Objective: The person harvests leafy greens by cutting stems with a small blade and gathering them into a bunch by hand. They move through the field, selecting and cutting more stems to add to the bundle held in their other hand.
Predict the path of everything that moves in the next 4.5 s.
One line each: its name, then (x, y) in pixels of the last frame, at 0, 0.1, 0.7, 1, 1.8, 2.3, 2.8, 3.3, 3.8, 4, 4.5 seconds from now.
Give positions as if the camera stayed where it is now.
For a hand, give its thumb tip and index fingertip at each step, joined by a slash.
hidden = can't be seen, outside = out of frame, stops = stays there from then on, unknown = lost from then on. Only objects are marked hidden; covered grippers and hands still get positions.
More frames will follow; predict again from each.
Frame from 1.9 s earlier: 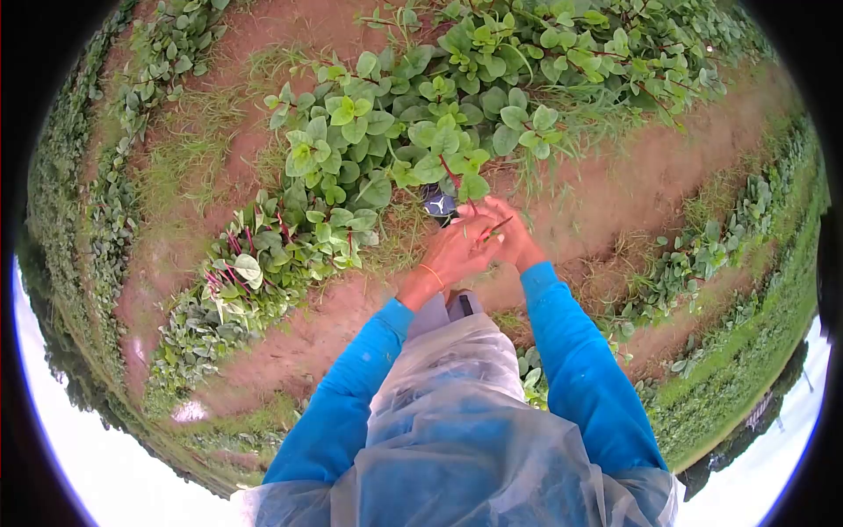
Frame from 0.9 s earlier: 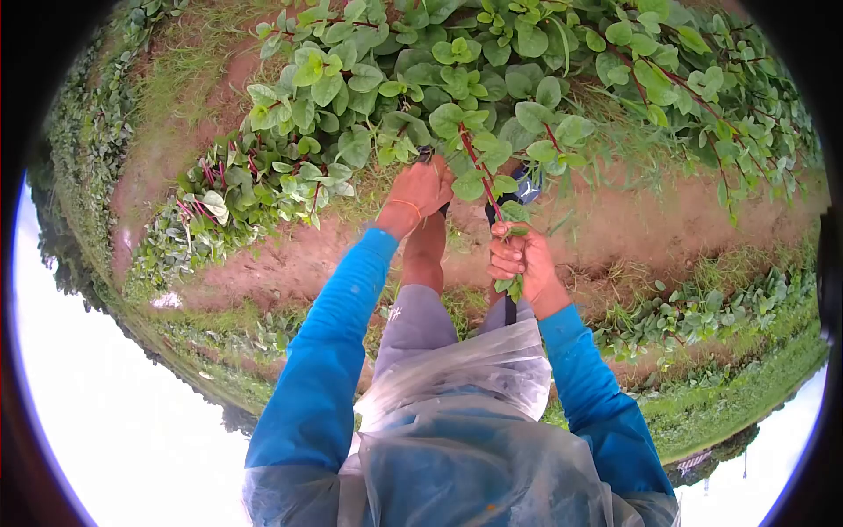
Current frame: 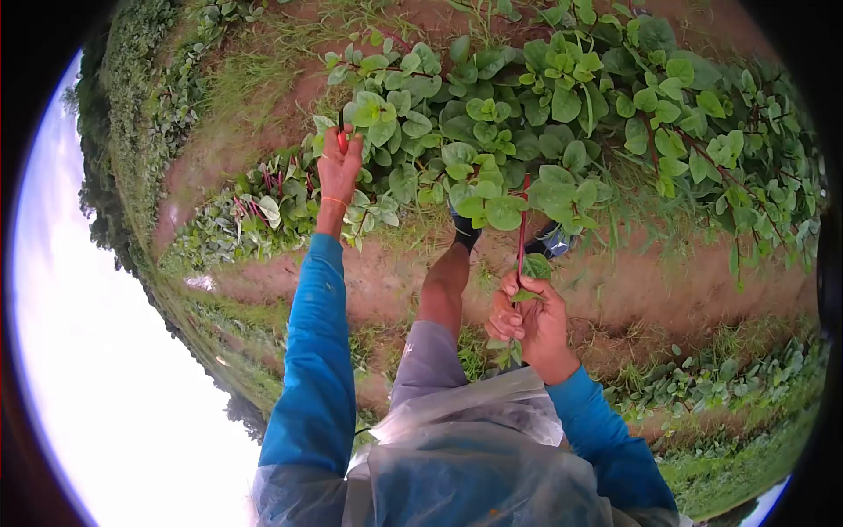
small red-handled knife: (342, 137) (348, 75) (462, 159) (424, 77) (339, 30) (375, 46) (414, 111) (421, 77) (390, 114) (414, 140) (386, 146)
bunch of red-stemmed leafy greens: (523, 231) (490, 176) (452, 117) (469, 126) (467, 105) (455, 84) (465, 121) (464, 124) (473, 87) (443, 116) (437, 105)
left hand: (359, 132)/(350, 131) (369, 74)/(356, 74) (454, 160)/(456, 149) (429, 92)/(428, 86) (350, 23)/(347, 28) (386, 49)/(380, 56) (416, 118)/(409, 112) (443, 98)/(436, 89) (399, 110)/(397, 106) (413, 142)/(412, 137) (387, 142)/(386, 146)
right hand: (525, 274)/(513, 292) (499, 196)/(483, 209) (473, 127)/(469, 132) (493, 148)/(489, 160) (501, 152)/(491, 165) (471, 103)/(463, 108) (481, 148)/(477, 160) (482, 154)/(479, 169) (482, 110)/(477, 125) (450, 129)/(456, 134) (453, 121)/(455, 131)

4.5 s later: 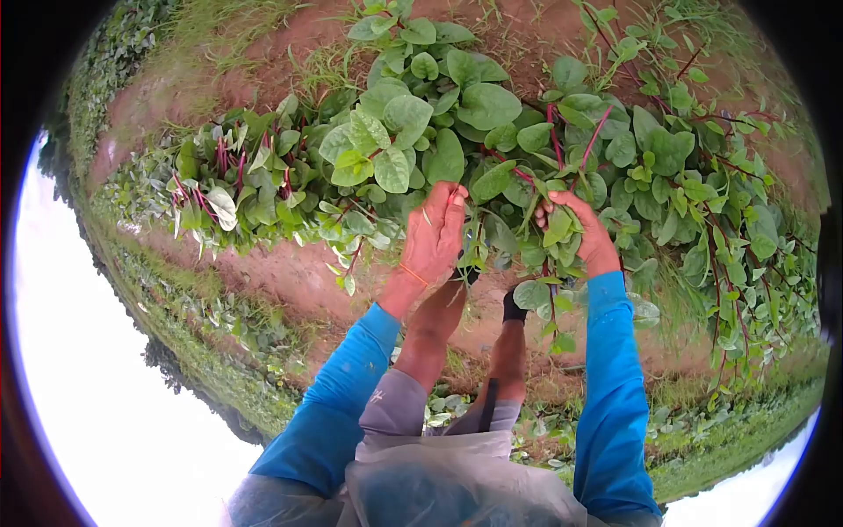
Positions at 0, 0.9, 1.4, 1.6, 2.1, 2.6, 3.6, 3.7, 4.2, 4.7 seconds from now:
small red-handled knife: (460, 200) (336, 230) (442, 236) (441, 252) (389, 101) (353, 8) (524, 1) outside (656, 215) (698, 179)
bunch of red-stemmed leafy greens: (556, 171) (595, 220) (476, 181) (476, 201) (483, 202) (591, 275) (629, 283) (634, 303) (665, 239) (671, 240)
left hand: (466, 198)/(457, 197) (343, 216)/(347, 208) (442, 243)/(439, 229) (439, 263)/(438, 251) (423, 155)/(408, 161) outside/(360, 11) outside/(539, 2) outside (670, 219)/(678, 212) (695, 177)/(699, 170)
right hand: (554, 191)/(545, 200) (606, 246)/(586, 259) (458, 192)/(438, 191) (458, 223)/(448, 225) (474, 229)/(465, 232) (604, 321)/(571, 292) (650, 333)/(629, 327) (651, 354)/(632, 345) (673, 241)/(655, 220) (673, 243)/(662, 246)

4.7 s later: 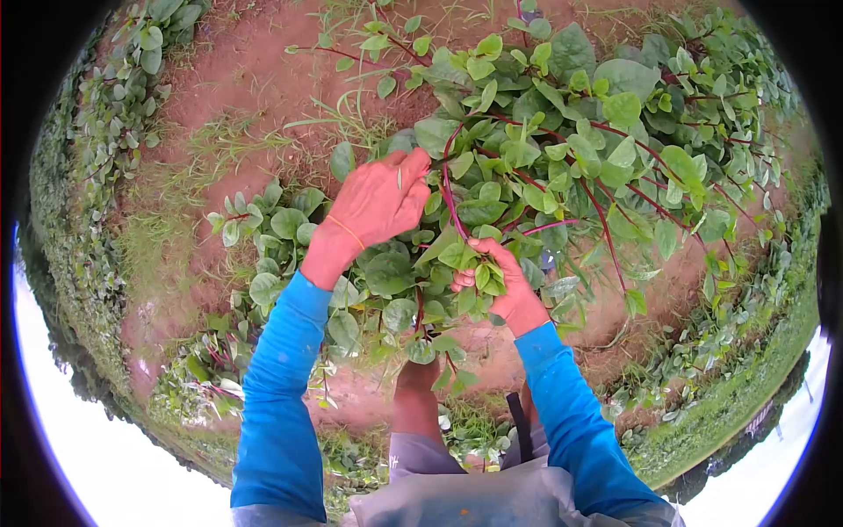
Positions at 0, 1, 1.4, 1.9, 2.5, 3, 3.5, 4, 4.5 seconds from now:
small red-handled knife: (424, 174) (385, 222) (374, 290) (288, 409) (125, 324) (298, 38) (294, 52) (330, 74) (329, 36)
bunch of red-stemmed leafy greens: (477, 235) (490, 318) (527, 436) (597, 479) (590, 464) (351, 139) (333, 73) (339, 138) (327, 154)
left hand: (415, 179)/(417, 166) (397, 212)/(403, 215) (390, 294)/(394, 295) (308, 410)/(299, 407) (134, 317)/(146, 324) (312, 31)/(306, 39) (300, 53)/(308, 51) (322, 76)/(323, 75) (338, 35)/(333, 41)
right hand: (480, 235)/(472, 249) (486, 343)/(468, 351) (527, 464)/(506, 480) (606, 491)/(582, 512) (598, 483)/(561, 503) (346, 163)/(315, 182) (343, 63)/(322, 67) (345, 145)/(327, 152) (326, 174)/(312, 183)

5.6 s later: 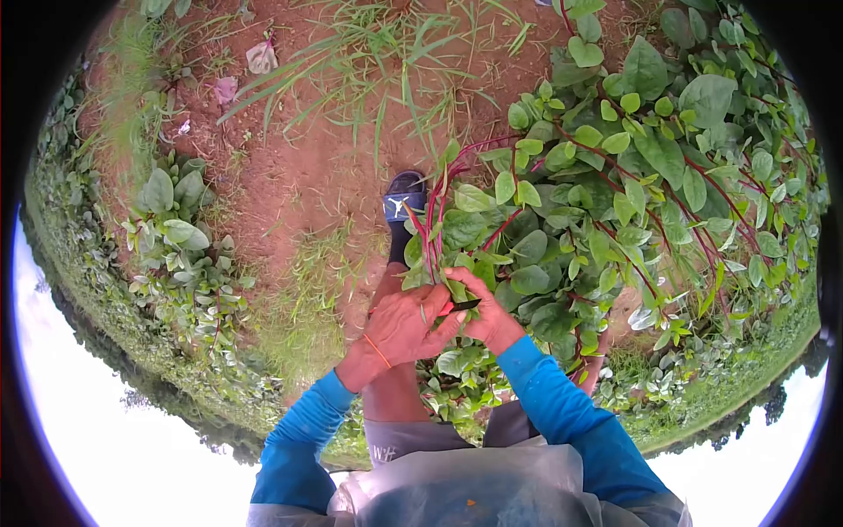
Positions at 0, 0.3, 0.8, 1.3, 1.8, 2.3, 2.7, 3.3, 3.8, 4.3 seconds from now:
small red-handled knife: (449, 307) (451, 309) (426, 138) outside outside (586, 126) (528, 218) (655, 169) (742, 138) (696, 299)
bunch of red-stemmed leafy greens: (450, 248) (457, 251) (478, 257) (558, 307) (567, 264) (572, 207) (538, 179) (567, 201) (586, 345) (687, 307)
left hand: (458, 315)/(439, 306) (450, 317)/(436, 306) (452, 161)/(443, 152) outside outside (593, 135)/(604, 124) (510, 218)/(530, 200) (559, 102)/(543, 88) (751, 159)/(736, 144) (703, 296)/(698, 292)
right hand: (456, 267)/(443, 273) (457, 275)/(446, 278) (464, 292)/(455, 295) (551, 349)/(523, 354) (564, 292)/(545, 312) (579, 194)/(562, 182) (553, 183)/(529, 167) (566, 213)/(550, 220) (577, 394)/(558, 415) (684, 312)/(677, 303)

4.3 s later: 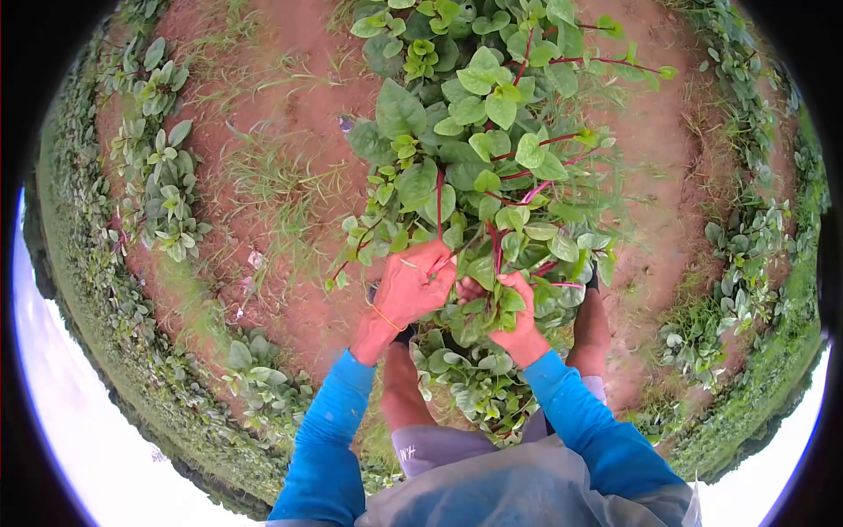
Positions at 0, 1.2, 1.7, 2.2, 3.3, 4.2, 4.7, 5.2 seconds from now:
small red-handled knife: (436, 269) (538, 216) (541, 262) (498, 277) (488, 250) (531, 230) (560, 272) (537, 253)
bunch of red-stemmed leafy greens: (503, 263) (579, 303) (657, 310) (586, 218) (582, 199) (634, 199) (599, 256) (585, 271)
left hand: (452, 258)/(442, 260) (561, 227)/(542, 208) (563, 257)/(531, 263) (507, 277)/(507, 266) (501, 249)/(493, 247) (545, 236)/(530, 223) (567, 269)/(565, 269) (544, 253)/(537, 251)
right hand: (504, 270)/(475, 273) (596, 336)/(592, 352) (677, 333)/(665, 338) (592, 228)/(583, 241) (583, 206)/(574, 213) (643, 205)/(636, 214) (597, 275)/(589, 275) (595, 290)/(587, 290)

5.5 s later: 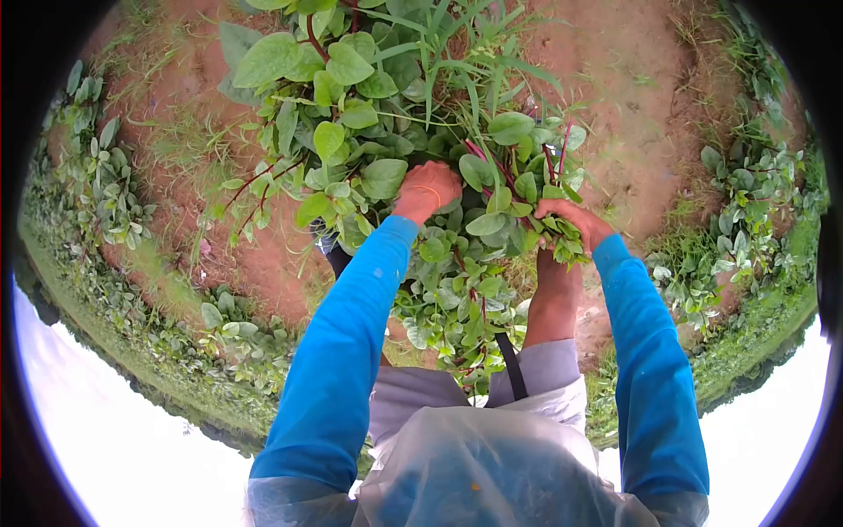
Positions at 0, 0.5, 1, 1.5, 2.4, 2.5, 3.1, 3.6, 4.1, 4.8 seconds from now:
small red-handled knife: (403, 162) (243, 125) (470, 39) (466, 237) (460, 231) (470, 240) hidden hidden hidden (384, 272)
bunch of red-stemmed leafy greens: (529, 187) (609, 189) (535, 118) (474, 132) (460, 122) (469, 127) (497, 127) (534, 133) (556, 123) (683, 141)
left hand: (454, 178)/(443, 181) (274, 106)/(298, 109) (484, 41)/(451, 41) (463, 240)/(459, 220) (459, 235)/(445, 213) (455, 240)/(445, 215) (363, 90)/(346, 91) (356, 116)/(335, 130) (408, 105)/(381, 111) (412, 263)/(374, 296)
right hand: (551, 220)/(540, 218) (633, 209)/(614, 212) (538, 128)/(512, 132) (463, 162)/(445, 164) (457, 154)/(429, 153) (471, 162)/(446, 159) (498, 158)/(473, 155) (541, 164)/(514, 159) (563, 154)/(542, 158) (687, 164)/(684, 176)

